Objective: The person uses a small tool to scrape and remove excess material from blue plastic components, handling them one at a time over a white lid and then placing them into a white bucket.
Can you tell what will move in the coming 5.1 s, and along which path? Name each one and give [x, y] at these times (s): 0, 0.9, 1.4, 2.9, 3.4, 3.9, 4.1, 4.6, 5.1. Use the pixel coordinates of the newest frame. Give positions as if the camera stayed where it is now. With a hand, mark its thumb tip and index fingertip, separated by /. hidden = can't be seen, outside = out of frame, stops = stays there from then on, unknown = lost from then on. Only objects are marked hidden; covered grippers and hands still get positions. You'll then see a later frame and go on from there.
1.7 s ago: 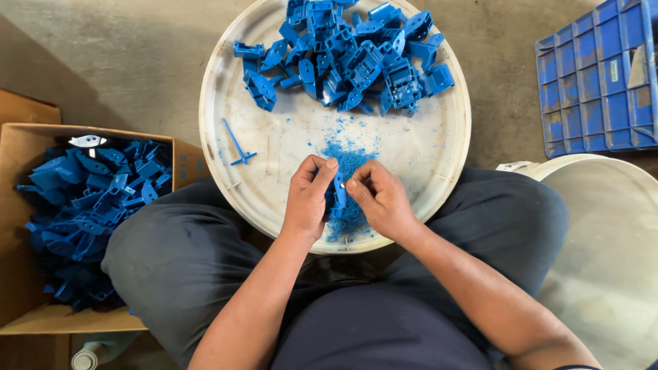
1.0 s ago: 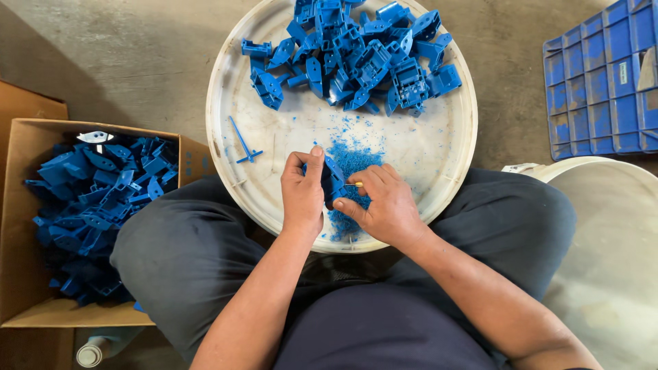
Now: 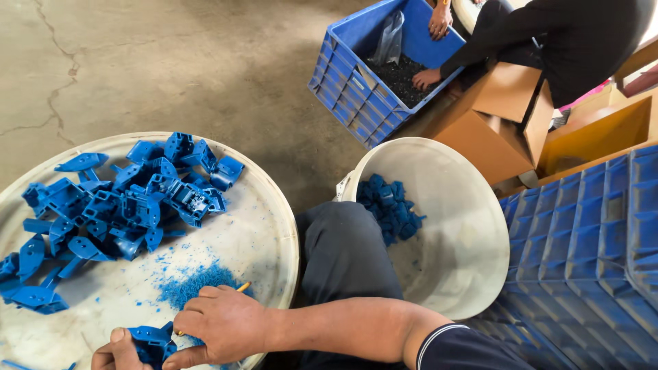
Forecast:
blue plastic housing: [153, 345] [173, 350] [169, 354] hidden hidden hidden hidden [105, 342] [138, 329]
yellow utility knife: [214, 308] [202, 325] [207, 324] hidden [147, 300] [153, 307] [156, 311] [164, 320] [183, 323]
left hand: [120, 331]/[131, 346] [142, 322]/[153, 341] [142, 323]/[151, 343] unknown
right hand: outside/[192, 331] outside/[184, 341] outside/[203, 349] [146, 332]/[132, 325] [145, 311]/[132, 293] [161, 342]/[136, 334] [163, 343]/[134, 332] [195, 337]/[161, 314] [193, 330]/[170, 317]

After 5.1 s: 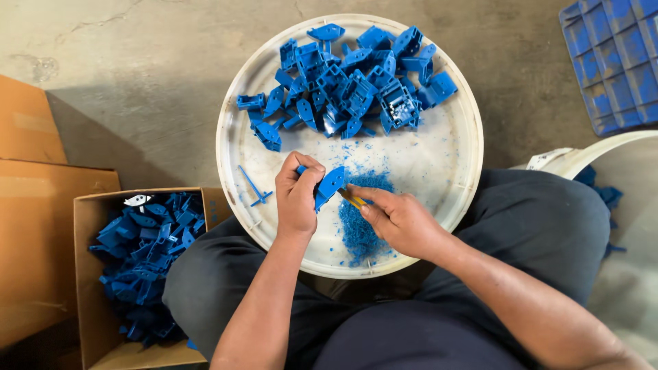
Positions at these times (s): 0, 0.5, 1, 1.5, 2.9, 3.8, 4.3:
blue plastic housing: [327, 187] [332, 186] [329, 185] [333, 185] [256, 191] [332, 185] [330, 187]
yellow utility knife: [357, 200] [357, 199] [359, 203] [360, 195] [318, 209] [356, 208] [356, 206]
left hand: [318, 170]/[317, 173] [322, 169]/[321, 175] [318, 167]/[315, 175] [320, 169]/[318, 176] [247, 180]/[245, 171] [324, 168]/[318, 174] [323, 171]/[316, 177]
right hand: [364, 210]/[348, 190] [361, 209]/[348, 190] [361, 213]/[348, 189] [365, 209]/[353, 184] [336, 229]/[315, 200] [358, 220]/[344, 201] [358, 217]/[343, 197]

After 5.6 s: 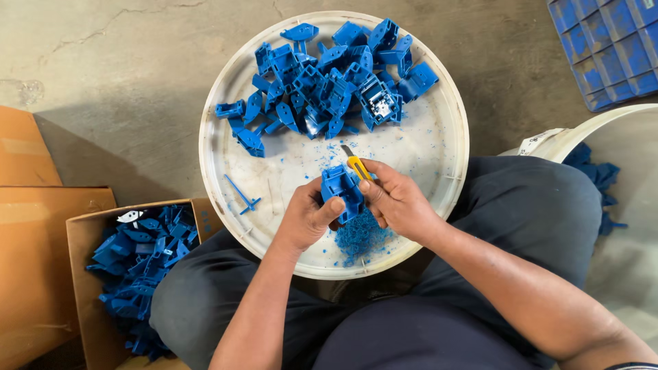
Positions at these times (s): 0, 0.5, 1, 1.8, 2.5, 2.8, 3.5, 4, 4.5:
blue plastic housing: [341, 192] [311, 196] [313, 202] [318, 205] [317, 207] [317, 208] [314, 205] stops
yellow utility knife: [359, 168] [351, 190] [342, 202] [343, 209] [339, 211] [337, 214] [346, 210] [334, 208] [333, 201]
left hand: [341, 202]/[348, 193] [339, 217]/[319, 177] [338, 224]/[327, 187] [334, 230]/[331, 193] [335, 228]/[330, 195] [333, 229]/[330, 199] [335, 223]/[327, 190] [337, 222]/[327, 193] [344, 212]/[328, 188]
right hand: [362, 185]/[355, 164] [362, 205]/[348, 180] [352, 216]/[343, 194] [354, 221]/[347, 203] [350, 222]/[342, 206] [351, 227]/[340, 209] [352, 221]/[347, 200] [351, 217]/[337, 197] [356, 212]/[340, 192]

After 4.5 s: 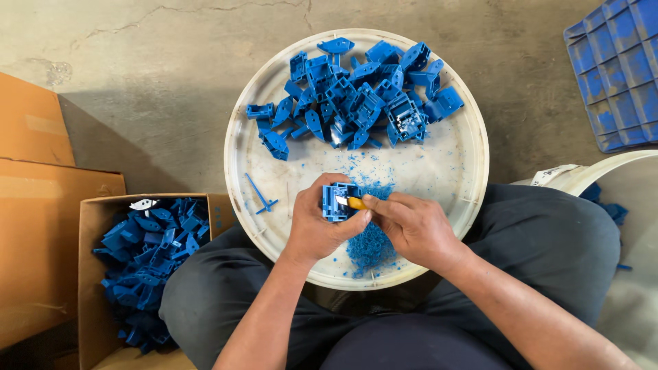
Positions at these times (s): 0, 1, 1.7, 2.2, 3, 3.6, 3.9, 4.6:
left hand: [369, 216]/[354, 190] [360, 225]/[353, 190] [360, 227]/[354, 192] [361, 225]/[352, 191] [360, 215]/[350, 187] [360, 220]/[350, 188] stops

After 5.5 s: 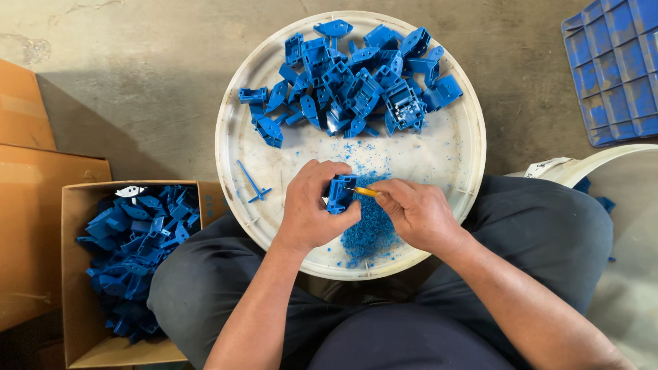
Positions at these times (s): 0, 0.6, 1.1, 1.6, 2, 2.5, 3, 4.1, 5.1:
left hand: [354, 202]/[348, 173] [355, 204]/[348, 173] [357, 202]/[347, 174] [368, 199]/[346, 173] [375, 202]/[346, 169] [376, 204]/[347, 172] [380, 205]/[352, 174] [375, 198]/[355, 176] [377, 205]/[356, 174]
right hand: [376, 197]/[374, 188] [375, 197]/[373, 189] [371, 200]/[366, 183] [379, 195]/[361, 173] [379, 193]/[374, 194] [379, 189]/[375, 198] [385, 197]/[378, 195] [376, 200]/[371, 183] [387, 201]/[373, 180]

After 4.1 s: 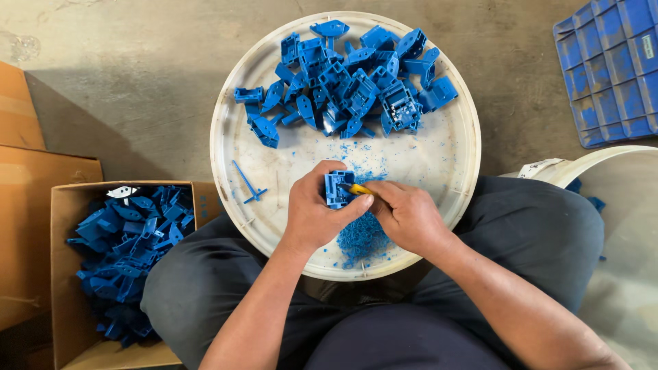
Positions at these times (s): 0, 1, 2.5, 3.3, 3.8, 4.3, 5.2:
left hand: [369, 199]/[348, 177] [371, 205]/[350, 175] [361, 211]/[348, 178] [367, 209]/[347, 175] [363, 209]/[347, 177] [361, 213]/[349, 182] [357, 218]/[348, 181]

